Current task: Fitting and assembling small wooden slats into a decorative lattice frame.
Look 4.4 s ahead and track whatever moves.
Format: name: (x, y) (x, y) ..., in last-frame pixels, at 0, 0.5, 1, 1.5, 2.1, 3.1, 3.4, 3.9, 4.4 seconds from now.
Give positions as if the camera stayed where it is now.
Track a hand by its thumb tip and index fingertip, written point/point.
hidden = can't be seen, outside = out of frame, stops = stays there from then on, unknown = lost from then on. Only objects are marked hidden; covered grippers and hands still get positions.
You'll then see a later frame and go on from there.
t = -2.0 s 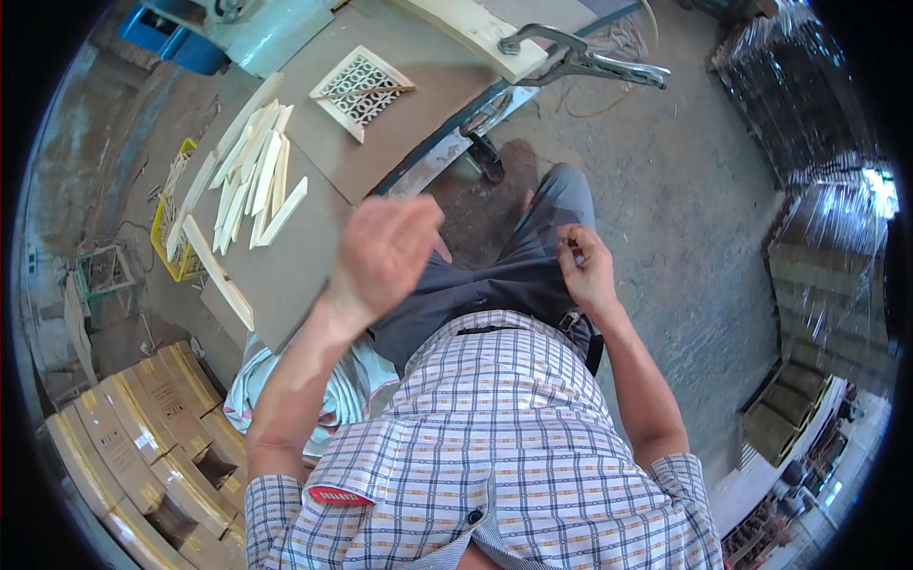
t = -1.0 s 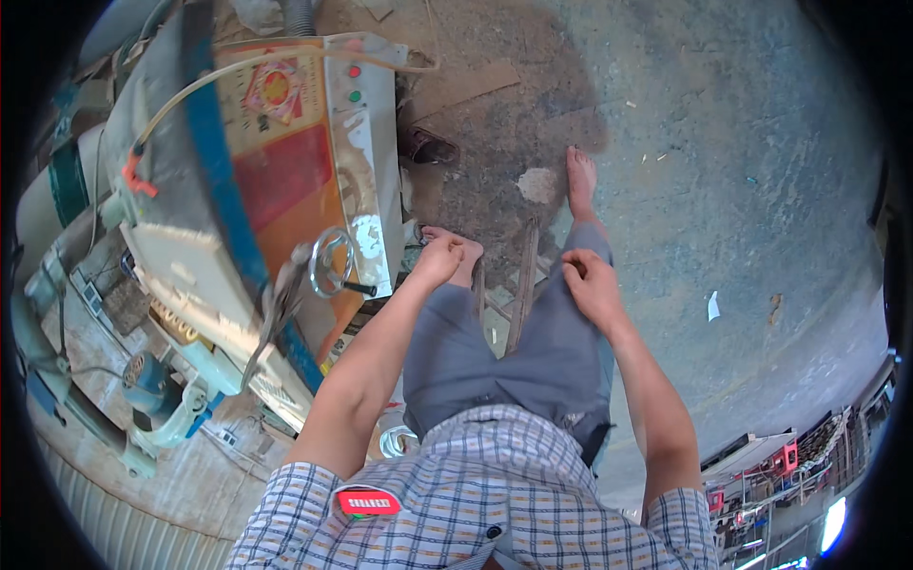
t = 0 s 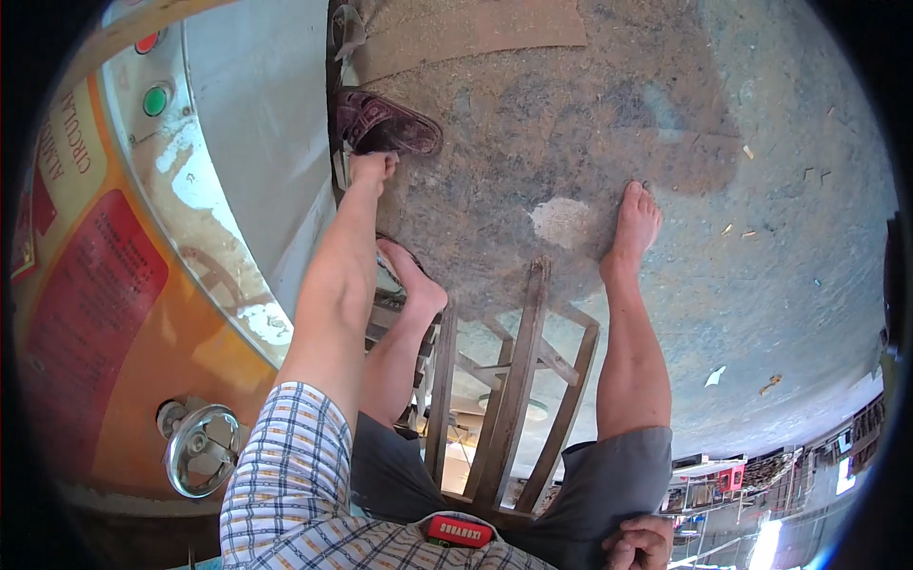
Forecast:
short mitered frame piece: hidden (540, 381) outside outside (225, 544) (223, 539) (221, 540) (224, 534) (225, 543)
left hand: (387, 151)/(386, 151) (544, 385)/(555, 369) outside outside (246, 542)/(180, 528) (236, 533)/(185, 514) stops
right hand: (636, 199)/(632, 194) (618, 481)/(619, 473) outside outside (230, 558)/(222, 551) (230, 548)/(217, 544) (219, 555)/(202, 549) stops

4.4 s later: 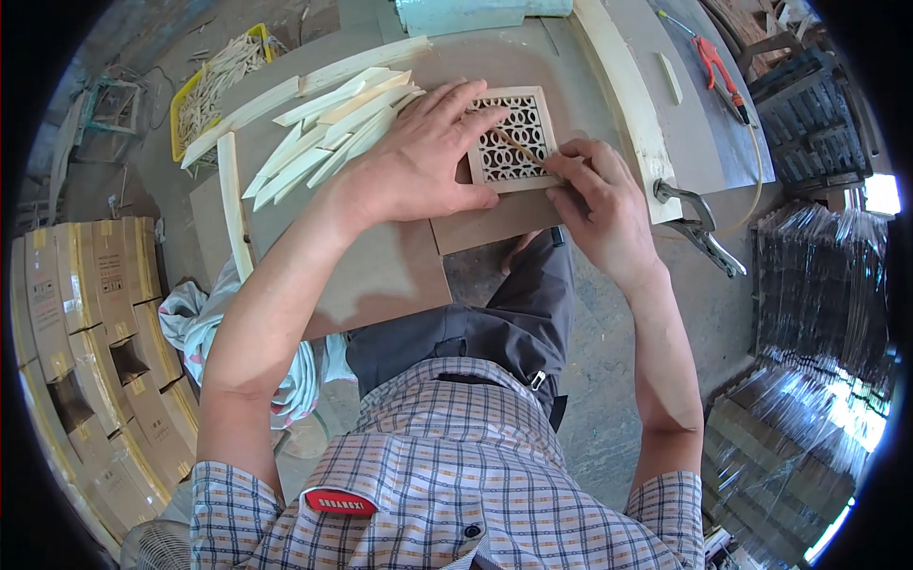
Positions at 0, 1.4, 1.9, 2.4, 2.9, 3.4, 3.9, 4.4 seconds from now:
thin brown stick: (519, 148) hidden hidden hidden (532, 166) (525, 168) (514, 170) hidden
left hand: (483, 191)/(499, 106) (473, 195)/(520, 121) (477, 185)/(539, 127) stops
right hand: (563, 190)/(555, 163) (526, 148)/(532, 144) (525, 154)/(530, 145) (537, 178)/(544, 169) (556, 210)/(559, 196) (556, 229)/(550, 199) (526, 221)/(525, 194) (491, 208)/(501, 200)

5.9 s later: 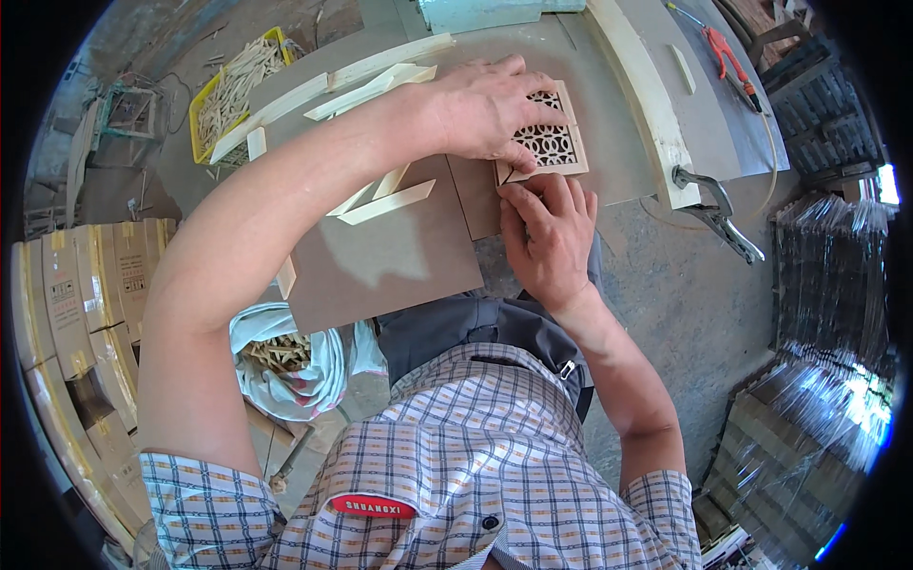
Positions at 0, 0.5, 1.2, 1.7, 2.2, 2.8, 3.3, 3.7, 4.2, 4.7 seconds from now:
short mitered frame piece: (549, 171) (547, 173) (545, 172) (550, 169) (530, 179) (532, 180) (532, 180) (534, 178) (535, 177) (551, 174)
left hand: (520, 161)/(564, 120) (522, 161)/(565, 119) (523, 159)/(565, 117) (518, 175)/(553, 102) (503, 185)/(527, 108) (506, 188)/(506, 121) (482, 204)/(492, 168) (490, 201)/(494, 159) (509, 183)/(499, 130) (522, 160)/(482, 106)
right hand: (508, 209)/(503, 191) (513, 203)/(517, 189) (535, 204)/(543, 182) (586, 181)/(589, 152) (578, 190)/(579, 177) (567, 101)/(569, 96) (580, 202)/(577, 180) (578, 193)/(579, 168) (568, 171)/(583, 146) (597, 157)/(591, 142)

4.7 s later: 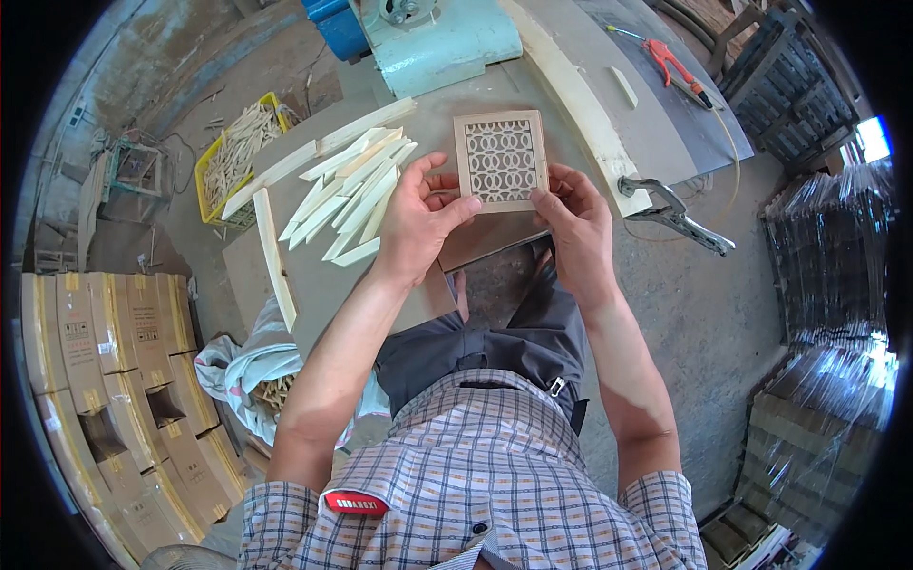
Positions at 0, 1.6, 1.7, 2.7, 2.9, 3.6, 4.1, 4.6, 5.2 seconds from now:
square wooden lattice panel: (501, 161) (525, 181) (527, 184) (541, 203) (543, 205) (548, 206) (548, 207) (643, 139) (692, 128)
short mitered frame piece: (506, 207) (527, 237) (529, 240) (537, 260) (541, 261) (547, 261) (546, 262) (642, 187) (697, 152)
left hand: (477, 198)/(444, 157) (504, 191)/(502, 204) (506, 193)/(502, 210) (514, 208)/(503, 231) (521, 209)/(506, 234) (529, 211)/(510, 238) (528, 214)/(513, 237) (528, 178)/(524, 202) (521, 216)/(513, 216)
right hand: (543, 184)/(539, 172) (567, 206)/(555, 203) (568, 205)/(555, 204) (569, 209)/(560, 228) (570, 209)/(563, 227) (577, 208)/(567, 229) (575, 209)/(566, 231) (673, 146)/(652, 160) (703, 128)/(703, 140)

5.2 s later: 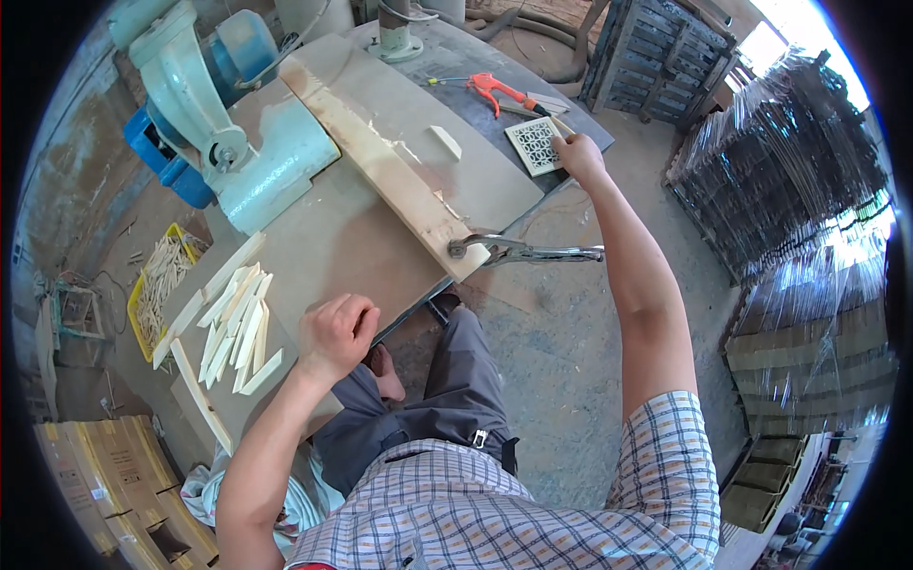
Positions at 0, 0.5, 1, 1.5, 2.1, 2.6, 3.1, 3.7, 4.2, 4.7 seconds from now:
pale mitered wooden slat: (262, 373) (262, 373) (262, 373) (262, 373) (262, 373) (274, 365) (290, 372) (289, 358) (332, 292) (371, 239)
bunch of pale wooden slats: (238, 325) (238, 325) (238, 325) (238, 325) (238, 325) (238, 325) (238, 325) (238, 325) (238, 325) (274, 319)
left hand: (374, 310)/(368, 312) (372, 310)/(365, 314) (373, 308)/(364, 312) (376, 305)/(368, 308) (271, 397)/(256, 379) (264, 384)/(256, 374) (280, 390)/(272, 380) (277, 381)/(272, 369) (295, 335)/(278, 308) (284, 352)/(270, 320)
right hand: (551, 139)/(557, 150) (532, 161)/(530, 148) (543, 146)/(544, 133) (472, 381)/(466, 374) (337, 366)/(318, 359) (312, 292)/(305, 282) (407, 230)/(410, 225) (340, 225)/(344, 211) (365, 296)/(359, 282) (396, 263)/(396, 254)

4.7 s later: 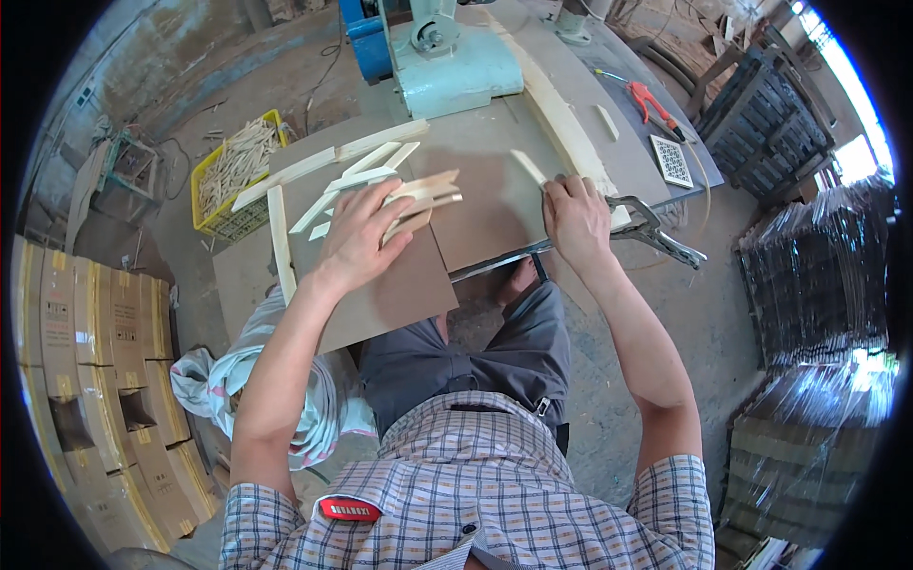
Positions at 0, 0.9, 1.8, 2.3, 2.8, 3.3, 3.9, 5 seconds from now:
bunch of pale wooden slats: (414, 199) (471, 182) (470, 195) (471, 197) (472, 201) (473, 202) stops
pale mitered wooden slat: hidden (491, 165) (531, 112) (528, 107) hidden hidden hidden hidden
pale mitered wooden slat: hidden hidden (488, 183) (490, 183) (506, 169) (546, 138) hidden hidden
left hand: (405, 237)/(406, 200) (469, 207)/(479, 181) (468, 191)/(466, 181) (468, 187)/(466, 183) (488, 172)/(487, 159) (467, 188)/(468, 177) (473, 184)/(474, 176) (481, 173)/(492, 156)
right hand: (546, 199)/(547, 192) (519, 171)/(513, 158) (538, 131)/(538, 131) (536, 118)/(539, 117) (528, 172)/(520, 169) (551, 155)/(558, 153) (507, 181)/(504, 171) (516, 163)/(512, 153)

